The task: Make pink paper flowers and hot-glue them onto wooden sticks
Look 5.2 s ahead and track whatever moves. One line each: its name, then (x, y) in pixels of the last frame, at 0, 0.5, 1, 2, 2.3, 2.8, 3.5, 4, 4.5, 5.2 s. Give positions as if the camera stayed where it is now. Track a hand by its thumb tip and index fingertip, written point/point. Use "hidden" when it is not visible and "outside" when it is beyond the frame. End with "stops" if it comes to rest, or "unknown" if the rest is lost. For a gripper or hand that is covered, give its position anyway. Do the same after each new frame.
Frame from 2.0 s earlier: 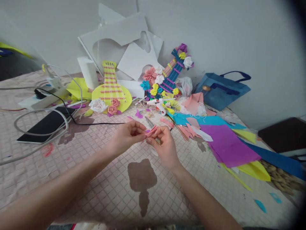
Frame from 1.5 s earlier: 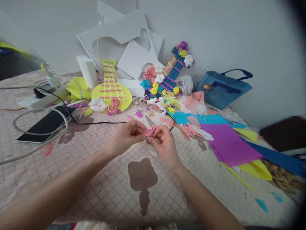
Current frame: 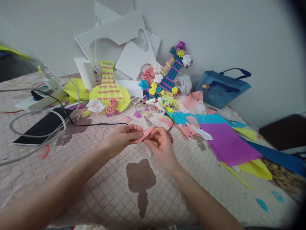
pleated pink paper: (145, 134) (144, 135) (145, 135) (146, 138) stops
left hand: (145, 135)/(142, 132) (145, 136)/(142, 133) (144, 137)/(142, 135) (146, 140)/(143, 139) (146, 139)/(144, 137) (148, 140)/(147, 137) (142, 143)/(143, 140) (142, 140)/(143, 142) (144, 141)/(144, 142) (146, 137)/(142, 143)
right hand: (146, 141)/(153, 136) (146, 141)/(153, 134) (146, 141)/(153, 131) (146, 143)/(153, 125) (152, 142)/(152, 129) (151, 140)/(147, 141) (151, 142)/(150, 144) (149, 144)/(147, 142) (148, 141)/(149, 145) (151, 141)/(146, 140)

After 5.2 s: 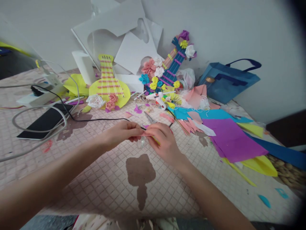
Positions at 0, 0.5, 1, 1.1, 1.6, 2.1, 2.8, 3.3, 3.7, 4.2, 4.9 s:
pleated pink paper: (144, 134) (145, 134) (147, 130) (147, 125) (143, 119) (139, 112) (136, 112) (138, 114) (141, 115) (143, 122) (144, 125)
scissors with red and yellow handles: (151, 119) (151, 119) (151, 119) (151, 119) (160, 128) (156, 128) (165, 135) (169, 135) (171, 135) (170, 136) (170, 137)
left hand: (145, 132)/(141, 138) (145, 135)/(144, 133) (144, 130)/(143, 133) (145, 127)/(143, 130) (140, 120)/(139, 123) (137, 114)/(137, 115) (133, 112)/(134, 114) (137, 114)/(137, 118) (138, 116)/(137, 119) (140, 121)/(139, 123) (141, 125)/(140, 127)
right hand: (150, 136)/(144, 135) (150, 136)/(147, 138) (156, 130)/(154, 126) (159, 129)/(159, 128) (144, 136)/(149, 140) (161, 135)/(164, 132) (171, 144)/(175, 137) (173, 143)/(180, 133) (175, 143)/(181, 133) (173, 144)/(180, 135) (172, 144)/(177, 135)

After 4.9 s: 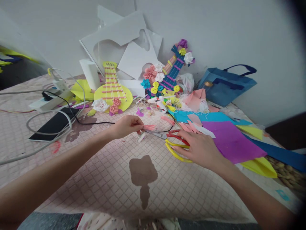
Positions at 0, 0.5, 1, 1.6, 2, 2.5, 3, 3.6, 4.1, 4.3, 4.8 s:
pleated pink paper: (146, 127) (145, 125) (147, 128) (145, 127) (142, 124) (142, 124) (142, 123) (138, 122) (152, 126) (157, 130) (153, 139)
scissors with red and yellow handles: (171, 139) (172, 142) (177, 145) stops
thin white tape roll: (142, 137) (142, 137) (142, 137) (144, 139) (143, 136) (144, 133) (145, 132) (166, 123) (181, 114) stops
left hand: (144, 128)/(142, 130) (143, 127)/(141, 129) (146, 129)/(144, 131) (144, 129)/(142, 131) (143, 126)/(139, 128) (143, 125)/(140, 129) (141, 127)/(139, 129) (138, 126)/(137, 129) (153, 129)/(147, 133) (158, 130)/(153, 135) (158, 137)/(155, 141)
right hand: (173, 145)/(177, 137) (178, 147)/(182, 142) (149, 137)/(148, 134) (147, 134)/(144, 136) (146, 131)/(147, 134) (148, 131)/(149, 134) (150, 131)/(147, 131) (166, 124)/(167, 128) (184, 116)/(182, 113) (166, 132)/(164, 122) (160, 137)/(156, 138)

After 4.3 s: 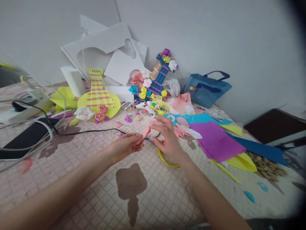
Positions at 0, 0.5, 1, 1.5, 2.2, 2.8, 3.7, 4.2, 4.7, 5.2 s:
pleated pink paper: (143, 135) (140, 146) (141, 146) (141, 142) (143, 143) (142, 146) (138, 140) (136, 141) (137, 141) (139, 147)
scissors with red and yellow handles: (164, 157) (164, 157) (164, 157) (164, 157) (164, 157) (164, 157) (164, 150) (191, 134) (191, 138) (191, 138)
left hand: (145, 135)/(139, 142) (145, 143)/(143, 147) (146, 146)/(144, 150) (143, 145)/(146, 144) (142, 145)/(143, 144) (144, 145)/(143, 151) (139, 140)/(136, 142) (136, 142)/(136, 142) (139, 143)/(138, 141) (143, 144)/(138, 150)
right hand: (153, 137)/(149, 128) (147, 143)/(143, 144) (147, 144)/(142, 145) (149, 143)/(145, 145) (148, 145)/(145, 142) (146, 144)/(145, 141) (168, 154)/(169, 148) (194, 139)/(198, 138) (150, 137)/(150, 139) (142, 139)/(143, 145)

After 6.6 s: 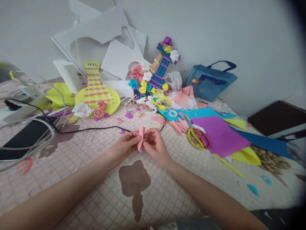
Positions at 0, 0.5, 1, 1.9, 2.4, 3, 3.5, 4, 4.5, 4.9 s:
left hand: (143, 137)/(142, 138) (143, 138)/(141, 140) (145, 143)/(141, 141) (139, 145)/(140, 145) (140, 145)/(139, 147) (139, 146)/(139, 149) (139, 145)/(139, 149) (138, 144)/(139, 146) (137, 145)/(140, 142) (138, 146)/(142, 140)
right hand: (145, 144)/(147, 135) (145, 143)/(146, 134) (146, 144)/(145, 135) (146, 145)/(141, 138) (147, 144)/(142, 141) (146, 145)/(144, 147) stops

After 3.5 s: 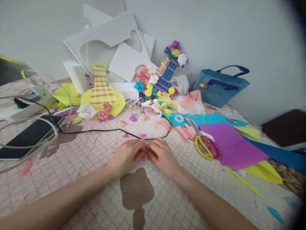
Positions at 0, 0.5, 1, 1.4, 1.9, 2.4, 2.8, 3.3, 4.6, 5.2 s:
left hand: (143, 151)/(142, 155) (142, 150)/(143, 152) (141, 151)/(144, 147) (142, 151)/(146, 146) (141, 152)/(145, 145) (142, 151)/(144, 151) (143, 152)/(144, 151) (142, 152)/(140, 157) (143, 152)/(141, 157) (141, 152)/(143, 151)
right hand: (149, 152)/(146, 153) (147, 152)/(146, 153) (147, 152)/(145, 152) (147, 152)/(145, 152) (146, 153)/(146, 154) (146, 153)/(146, 154) (146, 153)/(146, 155) (146, 152)/(148, 159) (146, 152)/(146, 158) (145, 151)/(146, 155)

